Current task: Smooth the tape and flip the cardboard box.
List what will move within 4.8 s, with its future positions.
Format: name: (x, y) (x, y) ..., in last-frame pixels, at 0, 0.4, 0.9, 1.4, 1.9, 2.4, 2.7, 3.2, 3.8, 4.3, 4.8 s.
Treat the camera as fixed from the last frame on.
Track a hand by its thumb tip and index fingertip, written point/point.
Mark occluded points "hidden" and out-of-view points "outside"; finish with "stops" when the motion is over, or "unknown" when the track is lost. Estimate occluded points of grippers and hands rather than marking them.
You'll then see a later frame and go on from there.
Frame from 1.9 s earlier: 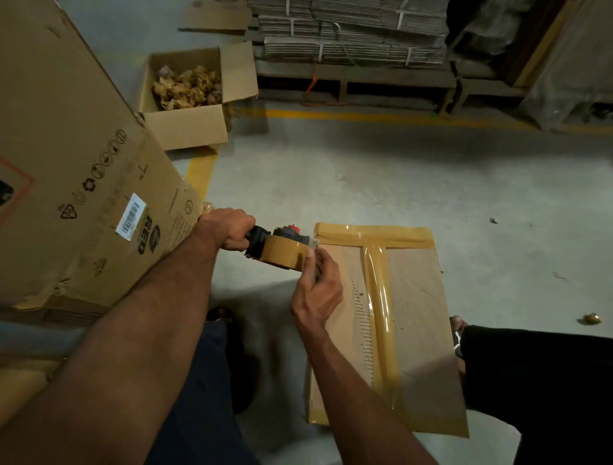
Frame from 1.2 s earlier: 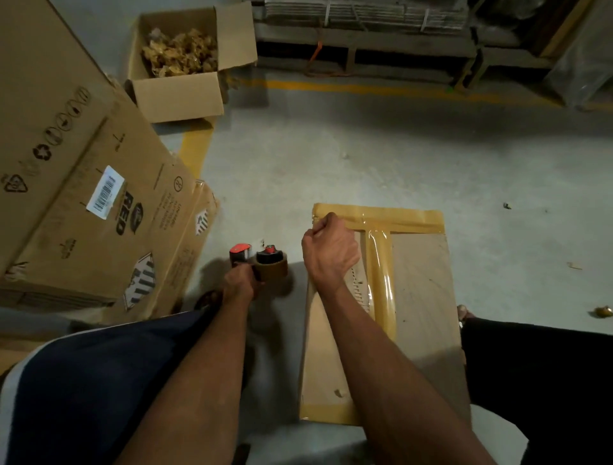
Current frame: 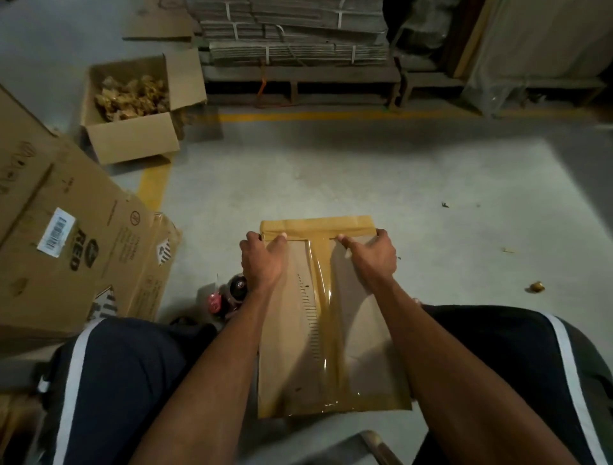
left hand: (283, 234)/(263, 241) (296, 235)/(263, 239) (305, 235)/(260, 236) (302, 237)/(262, 233) (285, 236)/(264, 229) (288, 242)/(293, 231) (294, 228)/(293, 234) (296, 230)/(290, 235) (298, 235)/(288, 230) (304, 236)/(294, 232) (306, 233)/(293, 233)
right hand: (339, 233)/(370, 234) (335, 230)/(374, 232) (329, 232)/(372, 232) (330, 233)/(375, 229) (340, 233)/(380, 225) (323, 233)/(323, 230) (318, 225)/(320, 234) (340, 229)/(345, 231) (340, 229)/(346, 231) (334, 231)/(345, 229) (334, 229)/(344, 227)

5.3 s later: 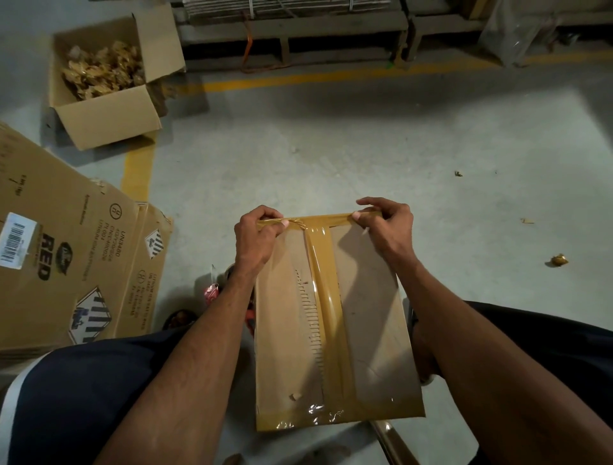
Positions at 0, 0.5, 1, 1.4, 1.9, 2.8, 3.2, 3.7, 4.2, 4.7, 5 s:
tape-sealed cardboard box: (331, 316) (330, 313) (330, 321) (329, 355) (333, 428) (334, 408) (327, 396) (332, 372) outside outside outside
left hand: (285, 223)/(282, 217) (263, 223)/(272, 222) (273, 229)/(267, 207) (288, 331)/(279, 290) (286, 464)/(273, 380) (265, 359)/(253, 332) (287, 364)/(263, 313) (282, 354)/(273, 298) (323, 236)/(352, 100) outside (571, 461)/outside
right hand: (357, 215)/(358, 203) (359, 215)/(361, 212) (369, 224)/(365, 198) (373, 336)/(375, 295) (388, 443)/(390, 363) (401, 344)/(417, 329) (369, 362)/(399, 320) (384, 355)/(400, 313) (584, 254)/outside outside outside

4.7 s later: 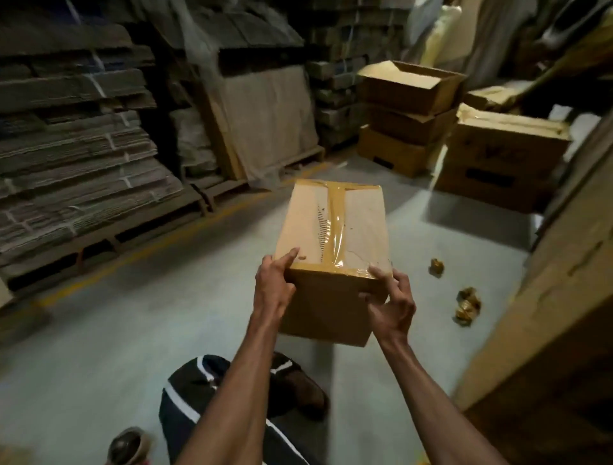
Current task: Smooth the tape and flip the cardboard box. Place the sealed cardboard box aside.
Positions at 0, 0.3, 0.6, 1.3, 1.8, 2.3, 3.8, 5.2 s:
tape-sealed cardboard box: (333, 257) (400, 328) (402, 326) (397, 305) (304, 335) stops
cardboard box with white label: outside outside outside outside outside outside outside (215, 383)
left hand: (284, 281)/(294, 245) (359, 378)/(366, 335) (347, 362)/(356, 325) (369, 359)/(358, 316) (336, 316)/(330, 301) outside unknown
right hand: (365, 298)/(374, 269) (418, 410)/(419, 389) (401, 396)/(422, 390) (400, 369)/(420, 361) (346, 320)/(355, 304) outside outside (213, 375)/(225, 343)

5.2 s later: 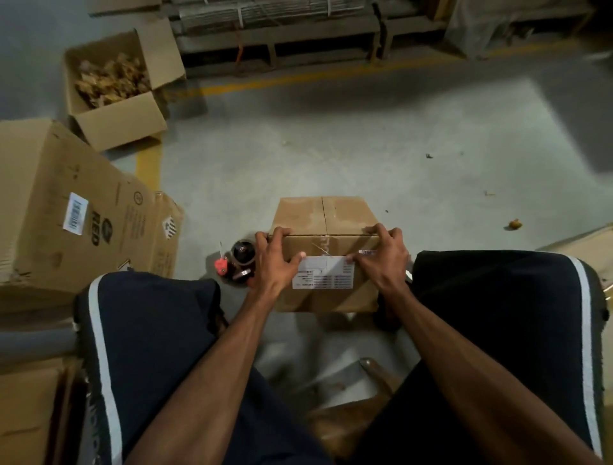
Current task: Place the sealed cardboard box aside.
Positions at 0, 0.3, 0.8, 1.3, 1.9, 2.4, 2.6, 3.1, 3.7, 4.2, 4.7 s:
red tape dispenser with brown tape: (238, 262) (238, 262) (238, 262) (238, 262) (238, 260) (226, 251) (214, 237) (235, 239) (223, 229) (239, 219) (268, 208)
cardboard box with white label: (326, 251) (322, 240) (318, 240) (319, 239) (319, 234) (320, 241) (318, 242) (318, 244) (310, 258) (316, 268) (316, 268)
left hand: (306, 254)/(290, 233) (302, 266)/(290, 249) (298, 294)/(290, 279) (283, 290)/(278, 282) (262, 278)/(257, 285) (233, 271)/(241, 274) (240, 264)/(234, 266) (264, 254)/(249, 263) (254, 240)/(239, 249) (268, 235)/(260, 245) (294, 222)/(284, 228)
right hand: (345, 257)/(365, 232) (352, 269)/(361, 252) (338, 294)/(354, 276) (305, 302)/(296, 267) (306, 288)/(295, 266) (305, 292)/(294, 267) (309, 298)/(303, 274) (339, 298)/(337, 262) (295, 315)/(299, 291) (310, 223)/(312, 224) (312, 226)/(320, 177)

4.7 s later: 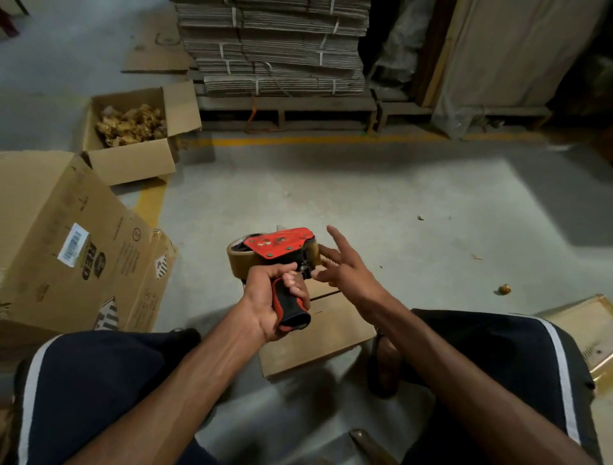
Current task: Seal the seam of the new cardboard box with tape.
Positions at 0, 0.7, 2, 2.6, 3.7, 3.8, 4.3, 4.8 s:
red tape dispenser with brown tape: (277, 254) (293, 236) (324, 274) (312, 279) (312, 291) (312, 291) (316, 288) (314, 284)
cardboard box with white label: (318, 326) (318, 326) (318, 326) (318, 326) (311, 314) (312, 315) (310, 312) (303, 308)
left hand: (301, 270)/(291, 275) (308, 275)/(298, 277) (306, 306)/(304, 313) (293, 295)/(281, 294) (291, 303)/(283, 295) (292, 304)/(284, 296) (301, 310)/(287, 302) (301, 305)/(292, 299)
right hand: (317, 275)/(327, 228) (352, 244)/(345, 266) (358, 276)/(354, 281) (377, 274)/(377, 278) (363, 290)/(374, 290) (368, 285)/(369, 289) (351, 285)/(355, 288) (353, 282)/(354, 288)

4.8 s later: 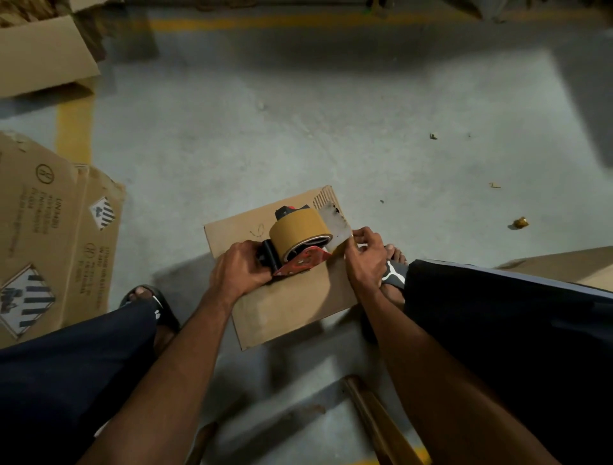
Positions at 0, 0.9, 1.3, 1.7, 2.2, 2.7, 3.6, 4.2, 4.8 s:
red tape dispenser with brown tape: (299, 242) (301, 245) (301, 245) (302, 245) (300, 251) (299, 252) (302, 226) (303, 226) (305, 222)
cardboard box with white label: (285, 274) (286, 276) (286, 276) (283, 278) (283, 297) (286, 298) (289, 267) (298, 269) (304, 261)
left hand: (284, 267)/(271, 258) (281, 270)/(268, 252) (282, 268)/(269, 253) (279, 282)/(268, 257) (240, 308)/(238, 268) (238, 316)/(233, 287) (276, 308)/(265, 292) (293, 306)/(276, 293) (309, 266)/(308, 270)
right hand: (350, 231)/(351, 238) (352, 234)/(352, 237) (356, 233)/(354, 235) (327, 289)/(342, 255) (302, 352)/(297, 308) (303, 357)/(301, 306) (338, 259)/(345, 240) (314, 335)/(329, 279) (325, 332)/(332, 275)

